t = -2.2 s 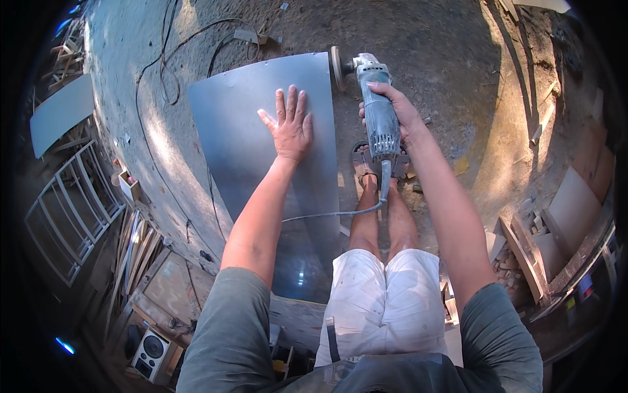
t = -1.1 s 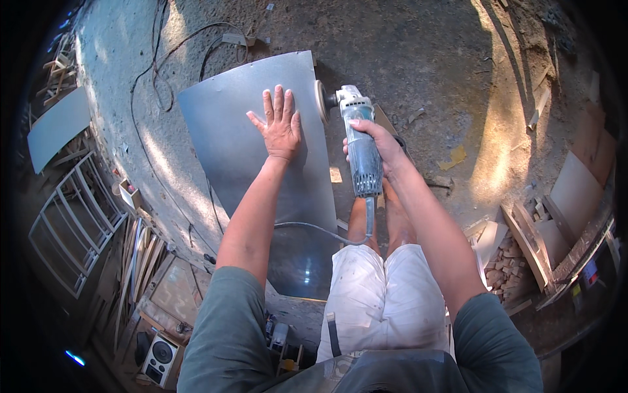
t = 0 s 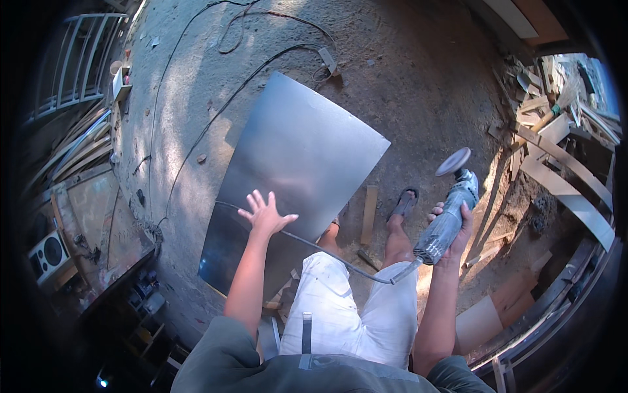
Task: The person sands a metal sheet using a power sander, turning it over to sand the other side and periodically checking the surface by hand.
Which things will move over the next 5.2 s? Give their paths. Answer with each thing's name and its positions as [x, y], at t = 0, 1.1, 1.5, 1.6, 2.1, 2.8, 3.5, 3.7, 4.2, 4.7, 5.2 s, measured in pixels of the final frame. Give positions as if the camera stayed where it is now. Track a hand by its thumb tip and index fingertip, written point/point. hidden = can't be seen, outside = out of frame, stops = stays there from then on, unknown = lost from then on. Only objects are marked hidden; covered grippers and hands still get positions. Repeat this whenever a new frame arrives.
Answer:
corded power sander: [448, 216] [445, 128] [438, 129] [436, 129] [432, 129] [429, 129] [429, 131] [423, 126] [401, 111] [376, 90] [360, 80]
large gray metal sheet: [280, 177] [282, 190] [291, 193] [293, 193] hidden hidden [289, 190] [289, 190] [283, 189] [279, 187] [277, 193]
left hand: [298, 219]/[271, 193] [327, 119]/[306, 117] [355, 127]/[340, 113] [355, 128]/[341, 114] unknown
right hand: [465, 205]/[449, 199] [435, 117]/[439, 132] [424, 118]/[430, 135] [422, 118]/[428, 135] [417, 119]/[424, 134] [416, 120]/[422, 135] [417, 122]/[423, 136] [409, 117]/[417, 132] [387, 102]/[395, 116] [361, 83]/[369, 95] [346, 73]/[353, 85]

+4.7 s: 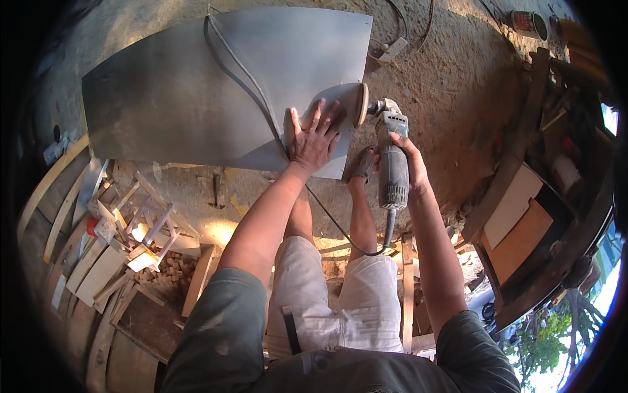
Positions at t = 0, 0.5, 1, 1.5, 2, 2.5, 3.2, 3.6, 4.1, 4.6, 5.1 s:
corded power sander: [392, 150] [398, 131] [405, 102] [411, 84] [412, 73] [409, 109] [437, 86] [441, 71] [439, 63] [427, 76] [398, 131]
large gray metal sheet: [221, 90] [214, 93] [211, 90] [212, 89] [212, 91] [212, 92] [207, 89] [212, 90] [210, 87] [212, 86] [227, 91]
right hand: [395, 134]/[382, 139] [402, 115]/[387, 118] [409, 87]/[392, 94] [413, 66]/[396, 76] [414, 55]/[398, 62] [414, 92]/[399, 96] [451, 66]/[428, 74] [439, 52]/[428, 65] [434, 42]/[422, 54] [427, 54]/[411, 65] [405, 113]/[385, 124]

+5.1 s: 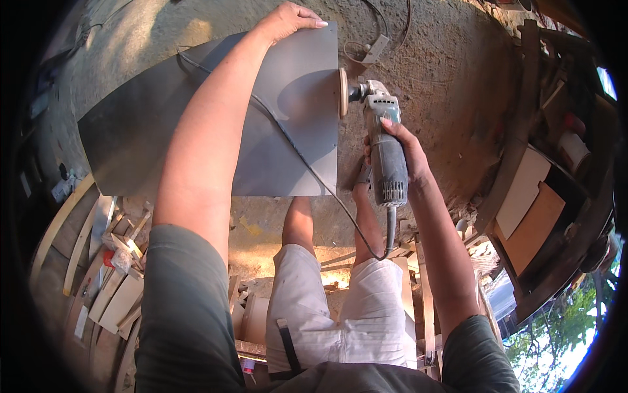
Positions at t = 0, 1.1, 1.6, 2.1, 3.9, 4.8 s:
corded power sander: [385, 140] [388, 246] [336, 243] [325, 242] [552, 14] [455, 33]
large gray metal sheet: [211, 123] [233, 146] [242, 135] [231, 132] [140, 84] [159, 30]
left hand: [325, 25]/[322, 26] [330, 167]/[332, 119] [325, 180]/[327, 137] [328, 177]/[330, 138] [355, 64]/[300, 44] [346, 54]/[309, 32]
right hand: [388, 121]/[371, 134] [393, 237]/[376, 242] [346, 231]/[330, 233] [342, 231]/[326, 228] [566, 54]/[560, 24] [449, 23]/[441, 35]

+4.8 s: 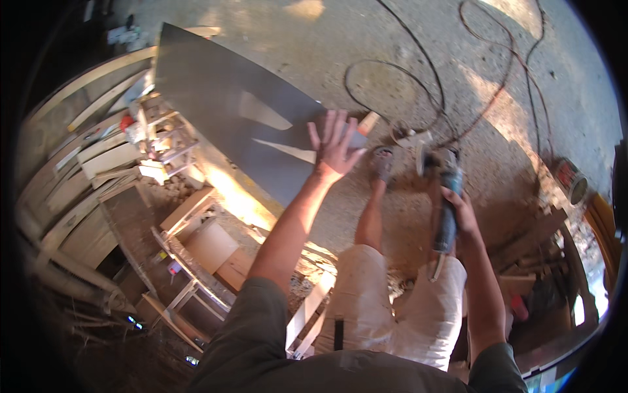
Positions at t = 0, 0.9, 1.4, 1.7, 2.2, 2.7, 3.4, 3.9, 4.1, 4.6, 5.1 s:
corded power sander: [447, 196] [472, 201] [480, 201] [491, 210] [496, 216] [494, 214] [496, 221] [500, 357] outside outside [499, 392]
large gray metal sheet: [235, 108] [230, 106] [222, 104] [227, 103] [222, 104] [220, 109] [221, 101] [239, 92] stops
left hand: [364, 153]/[352, 121] [354, 145]/[355, 138] [325, 172]/[325, 159] [331, 166]/[320, 150] [240, 171]/[245, 173] [230, 177]/[237, 190] [240, 173]/[255, 183] [381, 309]/[392, 286] outside/[440, 369] outside [460, 330]/[481, 305]
right hand: [446, 190]/[442, 187] [472, 194]/[469, 191] [482, 195]/[480, 191] [491, 204]/[490, 199] [497, 211]/[496, 206] [493, 208]/[492, 206] [500, 216]/[499, 209] [499, 371]/[517, 338] outside outside [514, 380]/[511, 374]

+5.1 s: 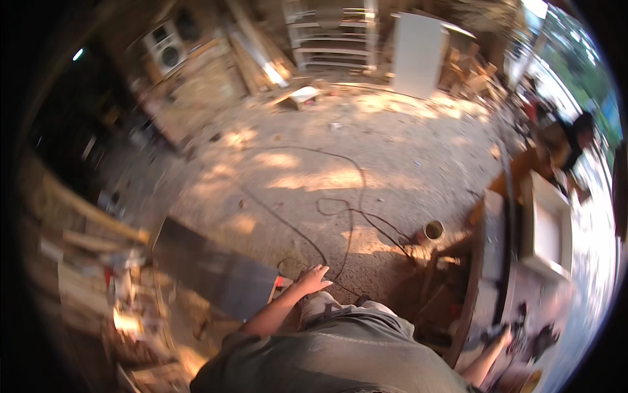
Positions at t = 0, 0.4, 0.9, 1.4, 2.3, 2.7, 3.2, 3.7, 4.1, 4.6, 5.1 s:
large gray metal sheet: [211, 270] [211, 270] [211, 270] [211, 270] [211, 270] [211, 270] [208, 273] [175, 240] [173, 215] [209, 265] [206, 274]
left hand: [330, 286]/[326, 271] [281, 325]/[280, 332] [278, 317]/[280, 321] [257, 333]/[263, 337] [292, 253]/[294, 254] [258, 257]/[262, 251] [266, 275]/[271, 269] [241, 262]/[244, 262] [219, 255]/[224, 255] [229, 309]/[230, 305] [235, 305]/[244, 316]
right hand: [506, 319]/[499, 323] [459, 268]/[464, 270] [395, 270]/[406, 265] [365, 250]/[376, 243] [267, 150]/[273, 146] [225, 181]/[227, 178] [187, 225]/[195, 221] [165, 210]/[169, 211] [153, 199]/[155, 198] [160, 252]/[162, 251] [189, 278]/[181, 283]

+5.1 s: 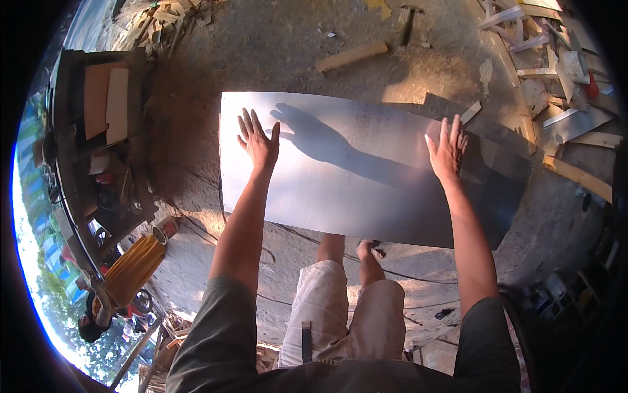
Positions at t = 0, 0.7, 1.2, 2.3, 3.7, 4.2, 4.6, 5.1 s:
corded power sander: hidden hidden hidden [53, 198] [53, 224] [86, 279] [154, 307] [226, 272]
large gray metal sheet: [368, 167] [287, 160] [268, 182] [182, 266] stops
left hand: [280, 122]/[253, 110] [255, 152]/[230, 154] [249, 153]/[224, 155] [252, 292]/[256, 289] [89, 273]/[96, 265] [108, 301]/[115, 283] [185, 340]/[184, 311] [302, 307]/[312, 299]
right hand: [429, 137]/[448, 118] [334, 119]/[338, 90] [321, 109]/[334, 86] [297, 244]/[308, 225] [55, 227]/[56, 217] [83, 281]/[88, 273] [155, 301]/[162, 295] [236, 271]/[240, 247]

